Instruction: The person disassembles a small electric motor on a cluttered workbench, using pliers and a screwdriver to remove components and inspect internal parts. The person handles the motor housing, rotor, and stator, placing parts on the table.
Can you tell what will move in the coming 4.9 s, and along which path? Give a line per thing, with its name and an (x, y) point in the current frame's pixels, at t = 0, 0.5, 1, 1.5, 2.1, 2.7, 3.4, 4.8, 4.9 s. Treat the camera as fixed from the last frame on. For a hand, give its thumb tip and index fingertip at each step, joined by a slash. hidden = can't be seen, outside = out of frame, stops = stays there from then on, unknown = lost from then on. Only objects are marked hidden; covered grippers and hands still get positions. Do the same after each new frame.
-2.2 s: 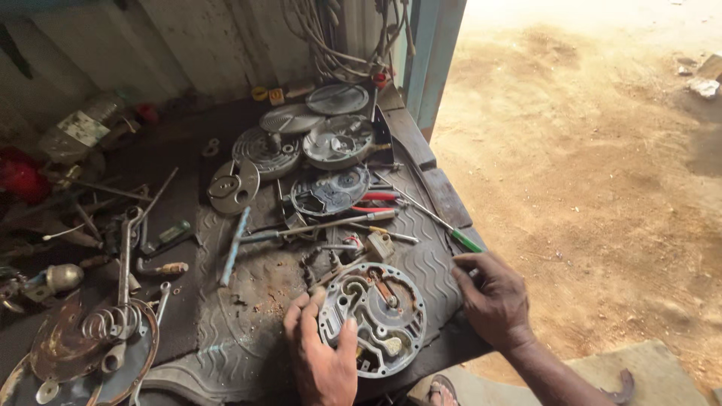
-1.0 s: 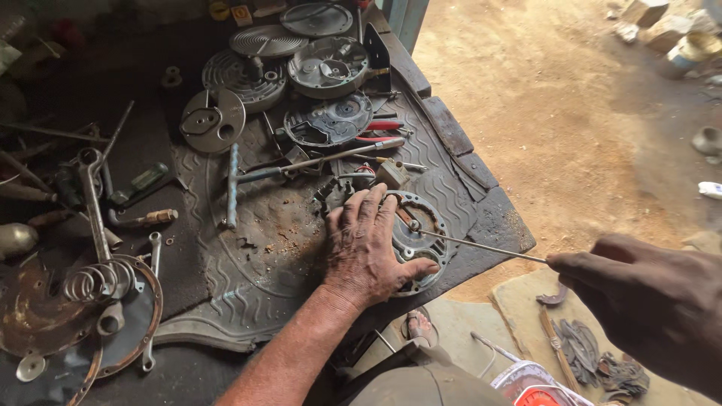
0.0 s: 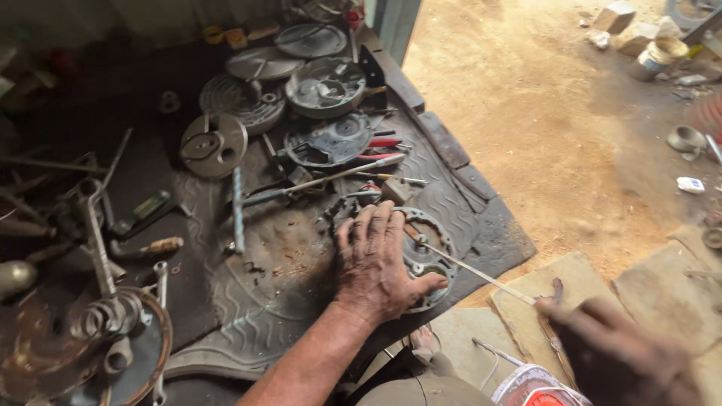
open round motor housing with copper lever: (408, 259) (413, 262) (413, 263) (409, 264) (417, 261) (431, 261) (423, 262) stops
long green-handled screwdriver: (513, 293) (510, 303) (509, 305) (507, 307) (583, 119) (525, 208) (519, 207) (489, 133) (463, 140)
left hand: (445, 282)/(398, 210) (445, 288)/(394, 205) (445, 286)/(390, 197) (444, 288)/(389, 195) (447, 293)/(398, 195) (457, 287)/(395, 213) (455, 284)/(395, 214) (452, 325)/(378, 241) (453, 325)/(379, 241)
right hand: (552, 325)/(538, 295) (543, 330)/(538, 313) (536, 338)/(535, 319) (545, 346)/(537, 318) (565, 232)/(565, 214) (558, 209)/(545, 201) (543, 207)/(542, 201) (528, 124)/(483, 189) (507, 122)/(469, 184)

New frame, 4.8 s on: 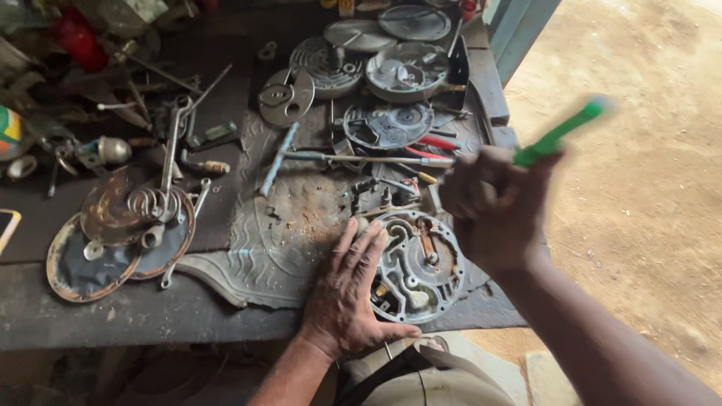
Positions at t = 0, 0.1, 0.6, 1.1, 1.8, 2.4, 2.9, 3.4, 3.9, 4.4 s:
open round motor housing with copper lever: (411, 267) (414, 266) (416, 268) (419, 267) (418, 270) (408, 246) (411, 252) (411, 248) (407, 243) (414, 254)
long green-handled screwdriver: (521, 159) (494, 160) (531, 196) (518, 180) (507, 158) (528, 190) (582, 206) (533, 194) (490, 199) (483, 198)
left hand: (420, 338)/(380, 230) (421, 340)/(380, 230) (423, 338)/(381, 228) (421, 339)/(381, 229) (421, 340)/(374, 228) (418, 317)/(344, 220) (415, 317)/(354, 223) (418, 315)/(355, 220) (445, 278)/(432, 237) (461, 248)/(461, 236)
right hand: (565, 161)/(496, 217) (550, 154)/(487, 207) (571, 177)/(496, 226) (563, 178)/(491, 224) (554, 154)/(490, 215) (523, 194)/(492, 248) (590, 211)/(532, 263) (529, 196)/(493, 246) (456, 211)/(449, 227) (552, 160)/(521, 135)

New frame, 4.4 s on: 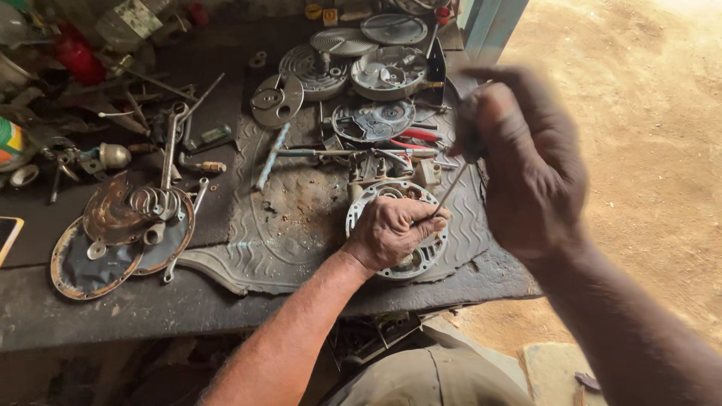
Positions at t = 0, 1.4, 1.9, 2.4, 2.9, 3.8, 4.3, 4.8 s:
long green-handled screwdriver: (460, 175) (476, 144) (321, 171) (288, 166) stops
dark round cover plate: (373, 120) (373, 120) (373, 120) (373, 120) (373, 120) (373, 120) (388, 114) (354, 27)
blue T-handle socket wrench: (329, 152) (329, 152) (329, 152) (329, 152) (329, 152) (329, 152) (310, 143) (340, 153)
small yellow and silver tool: (424, 139) (424, 139) (424, 139) (427, 125) (429, 113) (450, 151) (442, 154) (449, 159)
left hand: (444, 225)/(443, 215) (423, 205)/(423, 199) (287, 220)/(281, 210) (289, 221)/(274, 201) (285, 219)/(274, 206) (328, 121)/(328, 111) (389, 148)/(379, 119) (326, 12)/(319, 23)
right hand: (499, 112)/(476, 98) (577, 99)/(526, 87) (479, 196)/(482, 188) (446, 181)/(450, 177) (464, 127)/(471, 144) (455, 190)/(459, 179) stops

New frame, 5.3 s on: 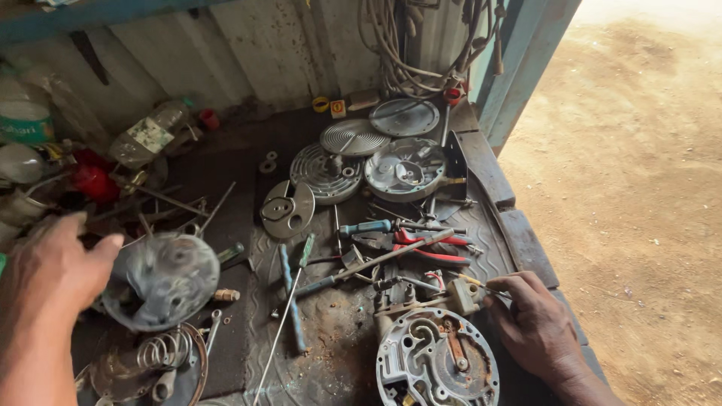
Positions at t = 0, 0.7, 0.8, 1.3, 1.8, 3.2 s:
dark round cover plate: (161, 281) (174, 288) stops
deep round silver housing: (405, 169) (405, 169) (407, 167) (416, 158) (433, 166) (433, 166)
small yellow and silver tool: (481, 285) (478, 280) (478, 281) (481, 289) (494, 284) (499, 298)
left hand: (121, 230)/(87, 209) (360, 204)/(356, 188) (379, 199)/(376, 179) (399, 182)/(389, 169) (451, 223)/(433, 203) (491, 303)/(457, 271)
right hand: (486, 299)/(491, 284) (488, 299)/(490, 284) (487, 299)/(490, 283) (487, 302)/(490, 287) (500, 298)/(504, 283) (644, 311)/(613, 299)

